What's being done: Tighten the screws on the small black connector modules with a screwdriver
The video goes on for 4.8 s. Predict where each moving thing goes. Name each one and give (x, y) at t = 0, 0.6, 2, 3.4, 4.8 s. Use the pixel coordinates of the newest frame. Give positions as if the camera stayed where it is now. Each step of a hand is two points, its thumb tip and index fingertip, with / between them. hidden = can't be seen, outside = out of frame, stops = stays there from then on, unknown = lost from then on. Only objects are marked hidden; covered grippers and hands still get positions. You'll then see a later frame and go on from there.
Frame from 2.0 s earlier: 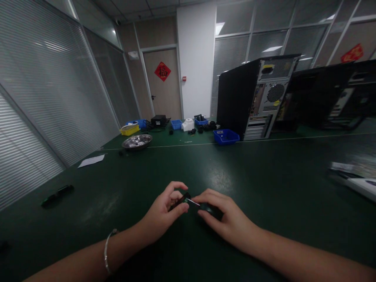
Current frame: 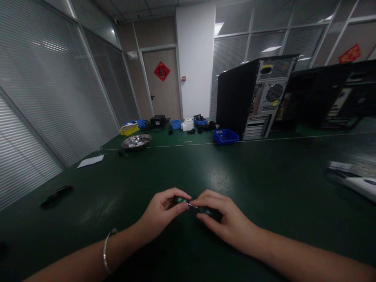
right hand: (200, 217)/(188, 205) (201, 216)/(188, 206) (201, 217)/(192, 211) stops

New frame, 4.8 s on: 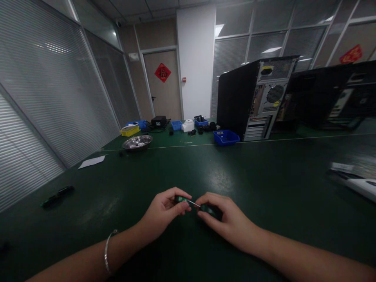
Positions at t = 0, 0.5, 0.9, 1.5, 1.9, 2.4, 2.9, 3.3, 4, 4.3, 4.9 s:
small black connector module: (182, 200) (183, 202) (182, 202) (183, 202) (182, 201) (183, 202) (183, 204) (183, 204) (181, 190) (184, 197) (182, 199)
left hand: (189, 203)/(190, 199) (191, 207)/(191, 202) (189, 206)/(191, 201) (189, 207)/(190, 201) (191, 208)/(192, 202) (192, 209)/(193, 203) (190, 208)/(192, 203) (191, 209)/(193, 205) (186, 200)/(185, 195) (186, 203)/(189, 189) (185, 203)/(192, 195)

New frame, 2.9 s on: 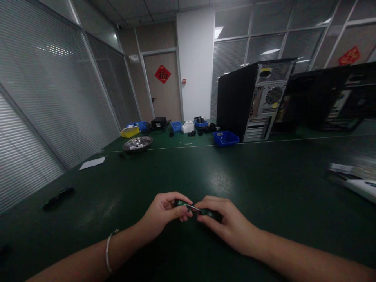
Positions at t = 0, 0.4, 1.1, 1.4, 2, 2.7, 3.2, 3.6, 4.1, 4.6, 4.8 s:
small black connector module: (183, 205) (183, 205) (181, 192) (184, 198) (183, 200) (184, 205) (182, 196) (182, 200) (182, 200) (184, 199) (185, 199)
tiny green circuit board: (182, 204) (182, 204) (182, 195) (184, 199) (182, 200) (183, 205) (181, 196) (181, 200) (180, 200) (184, 201) (185, 200)
left hand: (190, 209)/(192, 205) (191, 210)/(193, 206) (187, 201)/(185, 196) (186, 204)/(190, 190) (185, 204)/(193, 196) (188, 210)/(195, 206) (184, 202)/(191, 193) (188, 207)/(186, 191) (187, 208)/(188, 192) (189, 209)/(190, 187) (188, 209)/(191, 192)
right hand: (198, 219)/(188, 216) (199, 219)/(188, 215) (199, 213)/(192, 210) stops

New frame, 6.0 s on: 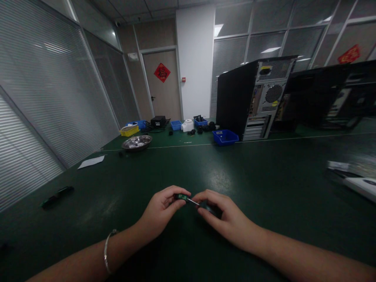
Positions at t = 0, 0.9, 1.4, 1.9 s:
green and black screwdriver: (204, 206) (206, 205) (202, 225) (203, 227)
tiny green circuit board: (182, 197) (194, 226) hidden hidden
left hand: (185, 202)/(190, 195) (185, 200)/(185, 192) (185, 198)/(188, 186) (185, 195)/(188, 185)
right hand: (200, 211)/(191, 204) (201, 212)/(194, 205) (202, 233)/(194, 228) (201, 233)/(195, 231)

